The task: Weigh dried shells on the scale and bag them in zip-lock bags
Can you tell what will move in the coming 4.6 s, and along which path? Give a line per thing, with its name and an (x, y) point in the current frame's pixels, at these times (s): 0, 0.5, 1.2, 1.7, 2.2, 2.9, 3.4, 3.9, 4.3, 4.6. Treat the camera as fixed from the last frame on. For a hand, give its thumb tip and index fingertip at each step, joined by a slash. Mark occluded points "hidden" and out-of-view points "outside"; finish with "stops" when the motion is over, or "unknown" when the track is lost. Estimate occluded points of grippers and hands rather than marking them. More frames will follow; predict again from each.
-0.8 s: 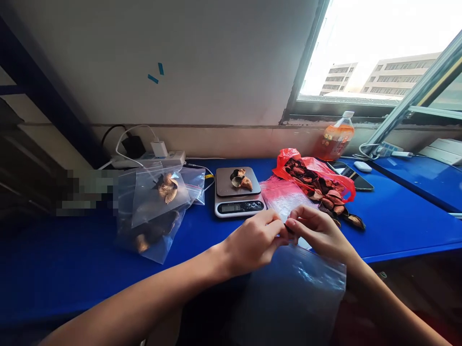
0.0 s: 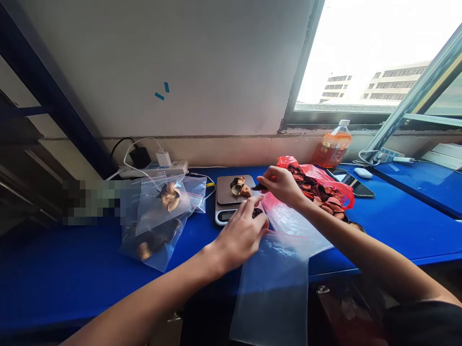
clear zip-lock bag: (273, 288) (280, 291) (306, 301) (314, 318) (300, 310) (309, 243) (253, 250) stops
dark dried shell piece: (258, 186) (249, 191) stops
left hand: (264, 228)/(266, 230) (270, 240)/(268, 241) (296, 265)/(293, 267) (303, 279)/(302, 279) (292, 258)/(291, 263) (308, 277)/(301, 231) (296, 301)/(298, 221) (299, 314)/(307, 238) (294, 314)/(307, 242) (293, 313)/(306, 245)
right hand: (256, 179)/(265, 184) (249, 175)/(256, 189) (302, 269)/(292, 262) (308, 282)/(298, 276) (304, 272)/(301, 275) (328, 264)/(317, 207) (285, 268)/(285, 250) unknown

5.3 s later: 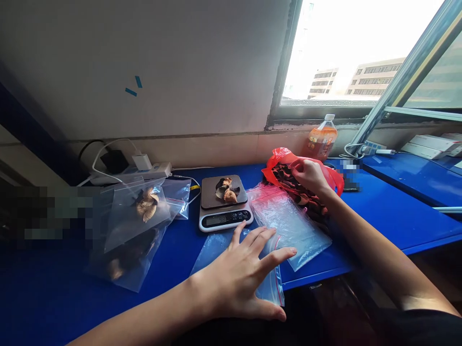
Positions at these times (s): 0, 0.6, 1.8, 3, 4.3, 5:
dark dried shell piece: (235, 191) (235, 191) (235, 191) (237, 188) (196, 186) (204, 201)
small dark dried shell piece: hidden hidden hidden (278, 170) (246, 203) (240, 197)
left hand: (282, 325)/(293, 253) (282, 331)/(291, 254) (283, 329)/(293, 256) (235, 188)/(241, 188) (197, 185)/(198, 185) (205, 195)/(208, 192)
right hand: (295, 171)/(290, 170) (285, 173)/(285, 173) (296, 179)/(289, 178) (281, 173)/(277, 169) (254, 183)/(257, 186) (242, 238)/(238, 243)

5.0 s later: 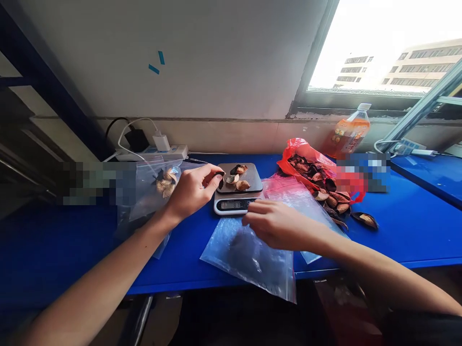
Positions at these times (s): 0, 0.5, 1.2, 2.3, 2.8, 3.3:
dark dried shell piece: (220, 183) (221, 180) (246, 188) (249, 190) (323, 146) (339, 140)
left hand: (222, 177)/(225, 175) (223, 179)/(227, 176) (237, 186)/(237, 183) (241, 190)/(240, 191) (232, 186)/(234, 188) (227, 203)/(232, 193)
right hand: (256, 222)/(251, 227) (264, 172)/(259, 171) (253, 196)/(249, 192) (261, 190)/(257, 193) (336, 150)/(332, 152) (349, 145)/(344, 147)

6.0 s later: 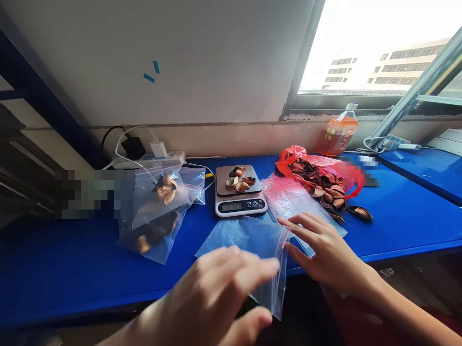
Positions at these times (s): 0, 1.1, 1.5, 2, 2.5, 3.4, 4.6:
clear zip-lock bag: (245, 252) (246, 253) (183, 179) (207, 201) (213, 209) (192, 206) (245, 206)
small bunch of dried shells: (239, 181) (239, 181) (239, 181) (244, 178) (250, 176) hidden (248, 216)
right hand: (285, 245)/(274, 227) (258, 275)/(237, 260) (245, 175)/(252, 171) (244, 187)/(250, 189) (253, 180)/(254, 177) (233, 176)/(232, 173) (261, 167)/(262, 167)

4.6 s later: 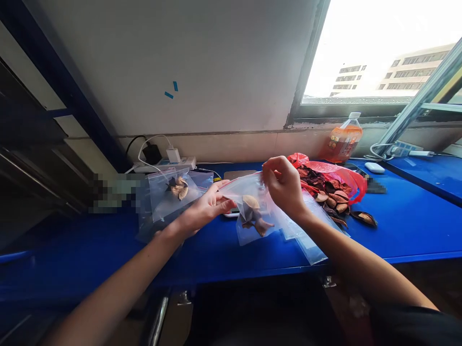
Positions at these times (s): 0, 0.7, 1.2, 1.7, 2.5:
clear zip-lock bag: (250, 207) (260, 194) (237, 209) (230, 212) (244, 216)
small bunch of dried shells: (252, 214) (259, 209) (234, 223) (226, 227) (241, 226)
left hand: (237, 199)/(232, 181) (239, 194)/(233, 199) (219, 181)/(214, 181) (217, 178)/(209, 186) (225, 186)/(220, 189)
right hand: (265, 171)/(265, 171) (288, 153)/(290, 151) (251, 185)/(255, 170) (252, 192)/(253, 177) (249, 186)/(243, 167)

